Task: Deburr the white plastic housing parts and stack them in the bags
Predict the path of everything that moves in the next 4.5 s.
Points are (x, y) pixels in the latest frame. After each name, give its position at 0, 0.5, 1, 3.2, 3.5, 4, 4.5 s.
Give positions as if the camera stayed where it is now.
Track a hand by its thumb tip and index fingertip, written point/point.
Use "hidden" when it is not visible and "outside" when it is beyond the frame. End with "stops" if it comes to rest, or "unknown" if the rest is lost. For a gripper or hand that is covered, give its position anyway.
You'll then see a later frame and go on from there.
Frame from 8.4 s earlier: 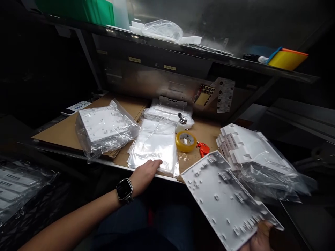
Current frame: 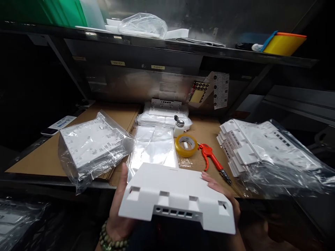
white plastic housing: (177, 194) (148, 170) (153, 168) hidden (135, 176) (144, 173) (145, 173)
small white wipe: hidden hidden (144, 188) (181, 122) (145, 164) (116, 212) (121, 212)
left hand: (130, 169)/(151, 165) (119, 173)/(131, 157) (132, 167)/(144, 152) unknown
right hand: (214, 197)/(209, 186) (184, 141)/(186, 141) (150, 190)/(145, 182) (181, 120)/(180, 122) (147, 163)/(146, 156) (124, 215)/(117, 212) (129, 214)/(121, 211)

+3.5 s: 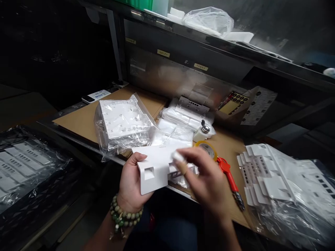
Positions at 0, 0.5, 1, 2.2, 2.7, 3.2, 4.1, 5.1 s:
white plastic housing: (160, 165) (170, 165) (171, 165) (174, 168) (166, 167) (173, 171) (193, 183) (194, 165)
small white wipe: (178, 158) (148, 193) (152, 195) (166, 191) (290, 215) (240, 185) (255, 192) (232, 189)
left hand: (149, 157)/(159, 144) (153, 162)/(167, 149) (158, 165)/(170, 152) (154, 163)/(165, 148) (142, 156)/(154, 150) (123, 155)/(142, 143) (174, 168)/(172, 162) (153, 148)/(163, 134)
right hand: (181, 157)/(180, 150) (154, 199)/(150, 193) (158, 199)/(153, 194) (169, 192)/(164, 188) (299, 219)/(287, 215) (245, 185)/(236, 180) (258, 193)/(252, 189) (225, 192)/(232, 186)

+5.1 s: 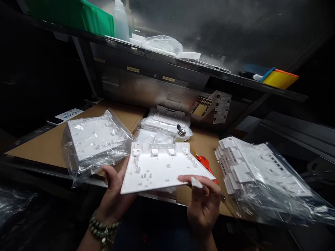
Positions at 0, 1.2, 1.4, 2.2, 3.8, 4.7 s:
white plastic housing: (163, 169) (137, 166) (135, 169) (146, 192) (146, 192) hidden
red air blow gun: (205, 165) (205, 165) (205, 165) (205, 165) hidden (183, 217)
small white wipe: (196, 183) (198, 171) (187, 175) (190, 157) hidden hidden
left hand: (122, 161)/(135, 145) (108, 153)/(126, 148) (107, 158)/(122, 152) (116, 172)/(132, 159) (111, 167)/(142, 167) unknown
right hand: (192, 187)/(194, 180) (199, 177)/(198, 171) (194, 180)/(191, 173) (194, 161)/(190, 157) (195, 153)/(194, 152) (196, 229)/(182, 230)

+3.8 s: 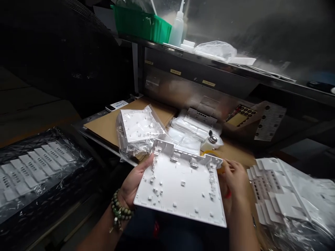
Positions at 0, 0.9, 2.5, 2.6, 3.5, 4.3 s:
white plastic housing: (182, 185) hidden hidden (169, 206) (240, 218) (172, 200)
red air blow gun: hidden (208, 223) (240, 188) stops
right hand: (225, 164)/(223, 162) (226, 240)/(207, 235) (225, 191)/(220, 187) (220, 211)/(202, 204) outside/(265, 236) (207, 192)/(193, 181)

